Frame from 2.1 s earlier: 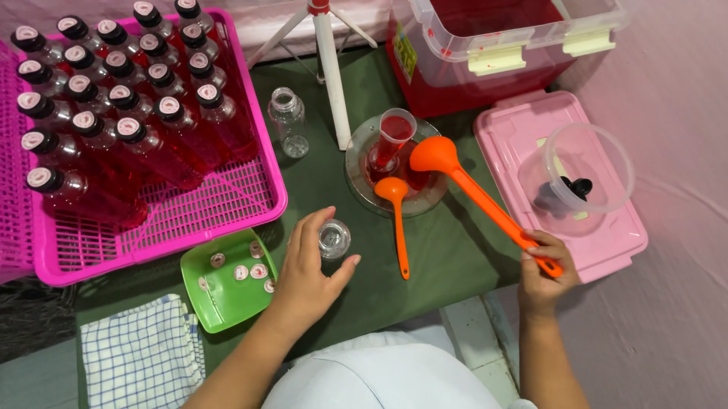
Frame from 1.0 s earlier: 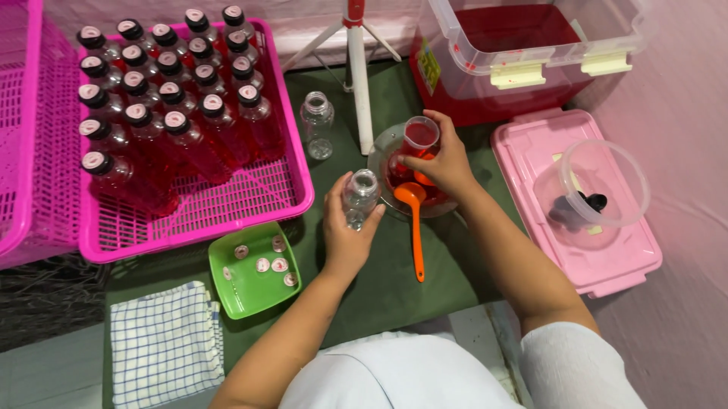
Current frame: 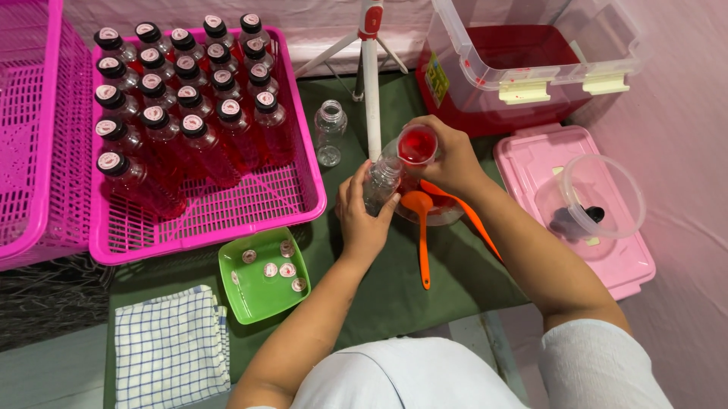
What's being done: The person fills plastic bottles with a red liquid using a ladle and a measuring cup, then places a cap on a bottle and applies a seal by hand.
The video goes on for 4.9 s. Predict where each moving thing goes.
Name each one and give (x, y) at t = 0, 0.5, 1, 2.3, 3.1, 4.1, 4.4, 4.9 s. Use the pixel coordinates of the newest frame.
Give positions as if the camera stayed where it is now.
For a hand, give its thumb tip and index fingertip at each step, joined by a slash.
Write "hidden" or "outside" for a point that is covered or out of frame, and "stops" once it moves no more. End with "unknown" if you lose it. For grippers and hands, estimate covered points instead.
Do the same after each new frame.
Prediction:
right hand: (396, 164)/(405, 126) (405, 171)/(405, 132) (408, 172)/(406, 132) (414, 169)/(403, 129) (417, 167)/(404, 131) (414, 163)/(400, 132) stops

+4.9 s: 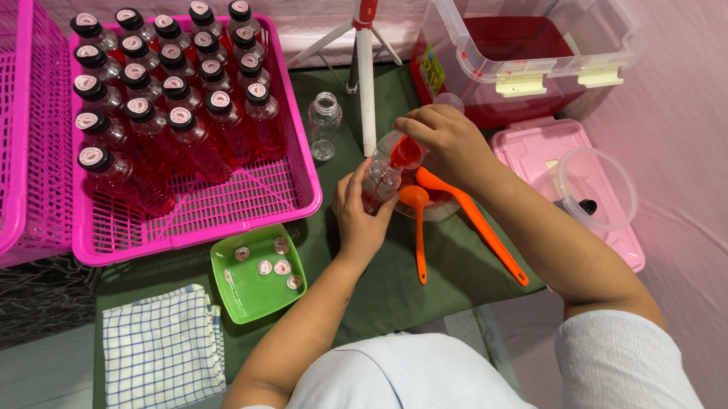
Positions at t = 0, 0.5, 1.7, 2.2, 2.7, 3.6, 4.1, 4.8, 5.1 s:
large orange ladle: (469, 207) (469, 207) (469, 207) (469, 207) (469, 207) (470, 204) (503, 190) outside (548, 32)
clear plastic bottle: (380, 184) (380, 184) (380, 185) (380, 186) (366, 190) stops
left hand: (398, 197)/(369, 161) (398, 198)/(369, 162) (397, 199)/(368, 163) (398, 198)/(367, 164) (387, 197)/(356, 167) (381, 202)/(352, 176) stops
right hand: (412, 153)/(397, 126) (411, 148)/(395, 127) (419, 136)/(391, 130) (412, 137)/(384, 129) (403, 159)/(420, 118) (488, 247)/(503, 241) (520, 249)/(523, 228) (642, 41)/(669, 40) (574, 29)/(580, 25)

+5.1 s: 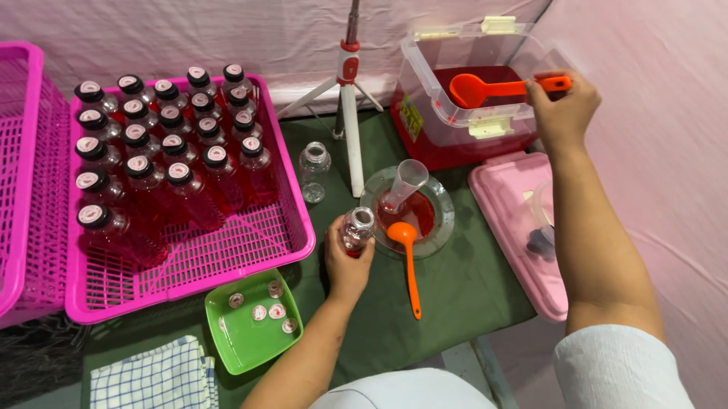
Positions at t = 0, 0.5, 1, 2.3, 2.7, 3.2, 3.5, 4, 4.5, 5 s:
large orange ladle: (508, 89) (505, 94) (533, 74) (548, 129) (533, 149) (534, 151) (534, 156) (519, 172) (487, 196) (573, 90)
right hand: (531, 81)/(536, 78) (563, 77)/(570, 72) (604, 59)/(615, 53) (635, 108)/(651, 102) (614, 126)/(628, 125) (614, 132)/(629, 132) (612, 140)/(625, 141) (587, 171)/(607, 176) (539, 240)/(544, 246) (652, 95)/(661, 94)

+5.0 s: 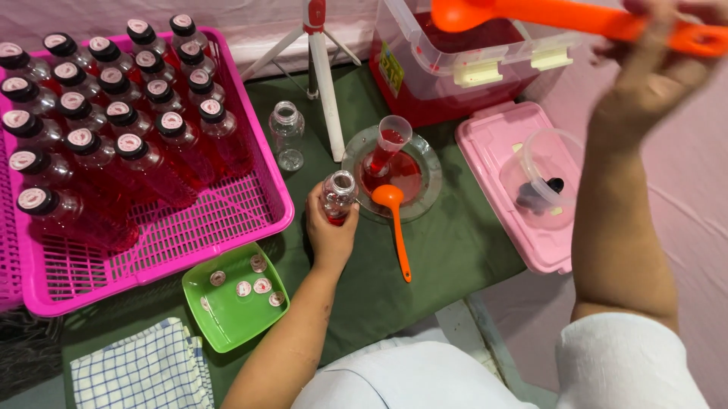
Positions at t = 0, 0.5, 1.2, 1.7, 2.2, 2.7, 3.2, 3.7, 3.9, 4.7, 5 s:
large orange ladle: (569, 14) (489, 26) (561, 15) (526, 102) (501, 138) (475, 154) (549, 83) (529, 66) (510, 67) (497, 193) (472, 204)
right hand: (656, 17)/(666, 16) outside outside (612, 91)/(626, 94) (565, 160)/(586, 164) (535, 206)/(544, 204) (629, 139)/(639, 135) (553, 139)/(554, 124) (527, 135)/(518, 135) (553, 233)/(560, 233) (513, 252)/(519, 250)

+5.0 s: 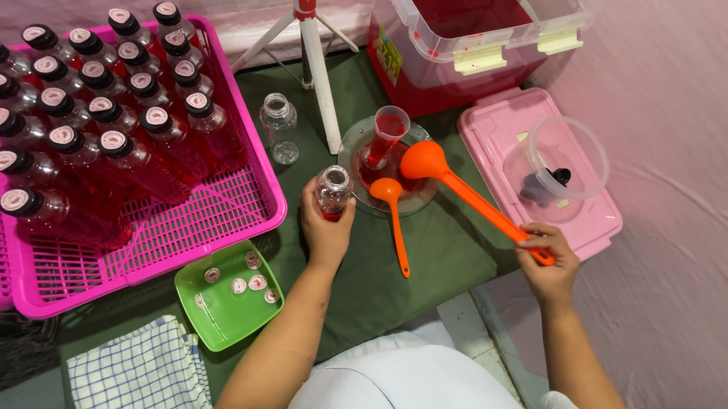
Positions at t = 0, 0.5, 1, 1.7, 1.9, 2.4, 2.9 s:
large orange ladle: (472, 199) (399, 177) stops
clear measuring cup: (386, 134) (386, 134) (386, 136) (374, 140) stops
right hand: (516, 246)/(522, 244) (477, 214)/(493, 199) (373, 154)/(391, 114) (368, 148)/(374, 108) (365, 151)/(370, 113) stops

